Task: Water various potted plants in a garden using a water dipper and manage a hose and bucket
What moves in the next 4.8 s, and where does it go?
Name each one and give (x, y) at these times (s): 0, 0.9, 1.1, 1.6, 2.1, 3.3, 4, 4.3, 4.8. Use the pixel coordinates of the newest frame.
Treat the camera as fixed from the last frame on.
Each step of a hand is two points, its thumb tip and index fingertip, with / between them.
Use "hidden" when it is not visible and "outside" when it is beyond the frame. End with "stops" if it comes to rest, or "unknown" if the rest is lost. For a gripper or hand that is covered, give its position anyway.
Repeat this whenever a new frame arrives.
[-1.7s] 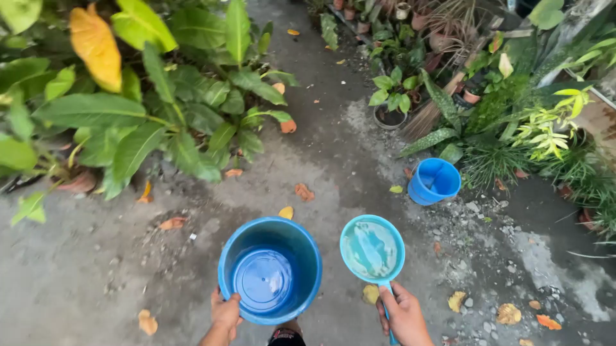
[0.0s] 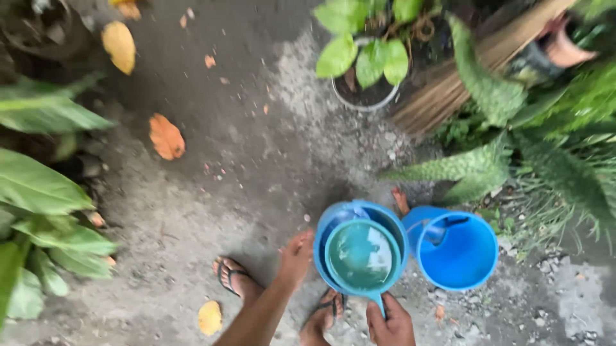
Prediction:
teal water dipper: (362, 258) outside outside hidden hidden hidden hidden hidden hidden
left hand: (310, 237)/(315, 237) outside outside unknown
right hand: (370, 302)/(365, 296) (118, 150)/(134, 151) outside unknown

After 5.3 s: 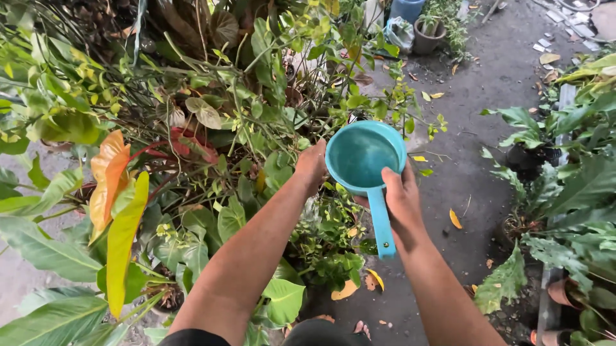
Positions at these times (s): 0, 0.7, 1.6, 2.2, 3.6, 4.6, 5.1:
teal water dipper: (366, 159) (359, 162) (373, 168) (364, 139) (362, 203) (186, 264) (170, 277)
left hand: (324, 142)/(329, 158) (320, 155)/(325, 171) (340, 161)/(342, 176) (313, 135)/(324, 143) (317, 189)/(323, 203) (189, 237)/(205, 244) (167, 262)/(184, 263)
right hand: (369, 164)/(388, 142) (368, 168)/(389, 150) (377, 174)/(393, 152) (382, 147)/(391, 124) (382, 205)/(388, 174) (183, 275)/(218, 225) (184, 285)/(204, 239)

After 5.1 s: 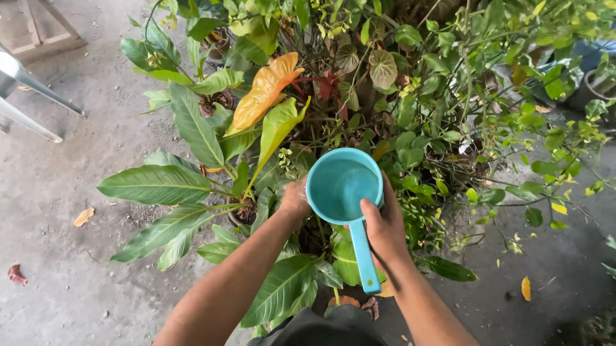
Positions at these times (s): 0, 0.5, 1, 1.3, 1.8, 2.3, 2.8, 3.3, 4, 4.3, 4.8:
teal water dipper: (345, 187) (374, 202) (350, 195) (316, 178) (322, 182) (402, 215) (442, 229) (445, 235) (354, 191) (302, 167) (329, 192)
left hand: (309, 178)/(314, 186) (339, 190)/(346, 199) (318, 175)/(322, 183) (289, 161)/(292, 167) (293, 165)/(298, 174) (353, 198)/(358, 208) (385, 201)/(390, 214) (381, 202)/(387, 220) (327, 168)/(330, 184) (284, 151)/(290, 163) (315, 170)/(318, 184)
right hand: (363, 199)/(381, 172) (386, 215)/(410, 187) (369, 207)/(393, 178) (330, 188)/(352, 160) (341, 194)/(357, 167) (419, 227)/(437, 198) (462, 242)/(480, 210) (461, 249)/(486, 217) (367, 210)/(396, 187) (306, 181)/(345, 162) (332, 207)/(370, 186)

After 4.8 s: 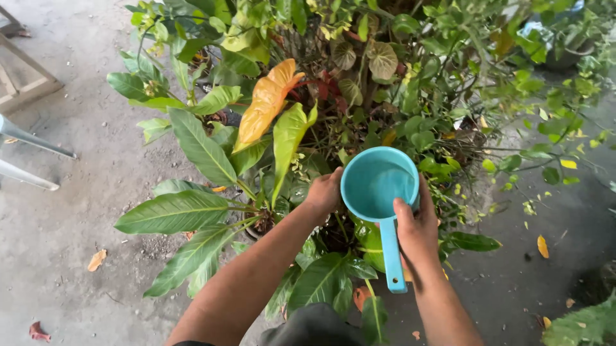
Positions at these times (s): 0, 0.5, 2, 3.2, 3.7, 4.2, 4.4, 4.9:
teal water dipper: (379, 185) (435, 204) (257, 141) (247, 138) (231, 133) (258, 146) (258, 144) (270, 150)
left hand: (346, 168)/(349, 181) (387, 185)/(390, 203) (267, 142)/(276, 156) (248, 135)/(254, 150) (236, 130)/(249, 142) (258, 146)/(270, 151) (257, 142)/(266, 155) (261, 140)/(272, 155)
right hand: (389, 199)/(416, 172) (451, 222)/(483, 199) (258, 151)/(293, 131) (252, 148)/(291, 129) (236, 143)/(275, 123) (265, 158)/(303, 139) (261, 158)/(301, 138) (275, 164)/(317, 146)

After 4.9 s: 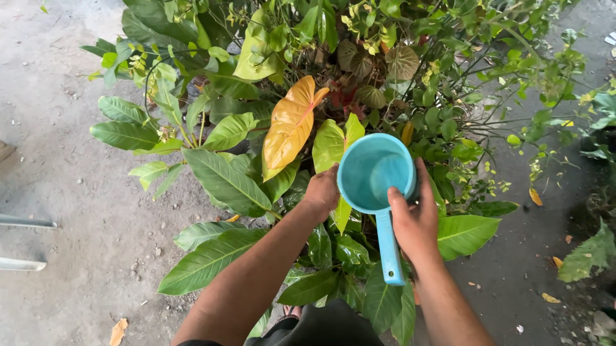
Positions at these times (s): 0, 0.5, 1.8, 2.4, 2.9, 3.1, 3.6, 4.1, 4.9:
teal water dipper: (376, 175) (387, 182) (400, 183) (499, 188) (554, 194) (565, 194) (591, 191) (613, 186) (599, 173)
left hand: (335, 165)/(345, 177) (348, 176)/(356, 185) (354, 171)/(360, 183) (435, 175)/(439, 192) (493, 178)/(498, 201) (495, 180)/(500, 201) (507, 185)/(512, 200) (512, 180)/(513, 189) (511, 164)/(508, 180)
right hand: (395, 188)/(424, 160) (401, 196)/(432, 166) (416, 195)/(442, 170) (516, 203)/(545, 175) (569, 211)/(604, 185) (588, 210)/outside (611, 208)/outside outside (615, 188)/outside

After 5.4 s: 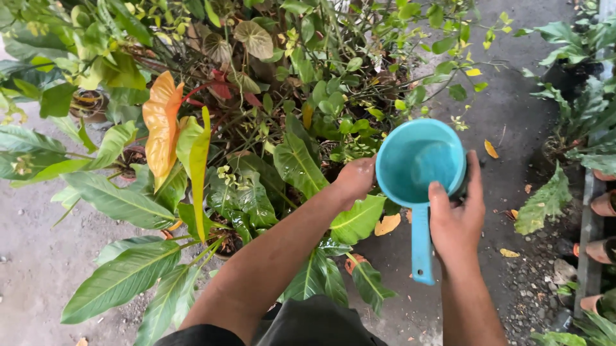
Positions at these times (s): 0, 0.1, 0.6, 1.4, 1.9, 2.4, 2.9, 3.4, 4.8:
teal water dipper: (421, 164) (409, 171) (341, 180) (229, 204) (144, 208) (139, 221) (114, 212) (143, 218) (385, 201)
left hand: (379, 171)/(375, 171) (372, 174)/(367, 177) (313, 171)/(317, 189) (229, 191)/(243, 203) (153, 197)/(172, 203) (175, 204)/(189, 208) (150, 195)/(166, 199) (186, 203)/(198, 205) (333, 185)/(341, 201)
right hand: (435, 182)/(475, 153) (422, 189)/(460, 158) (356, 194)/(384, 154) (239, 215)/(269, 167) (155, 224)/(181, 174) (145, 234)/(175, 184) (121, 226)/(147, 176) (150, 234)/(180, 185) (390, 221)/(420, 176)

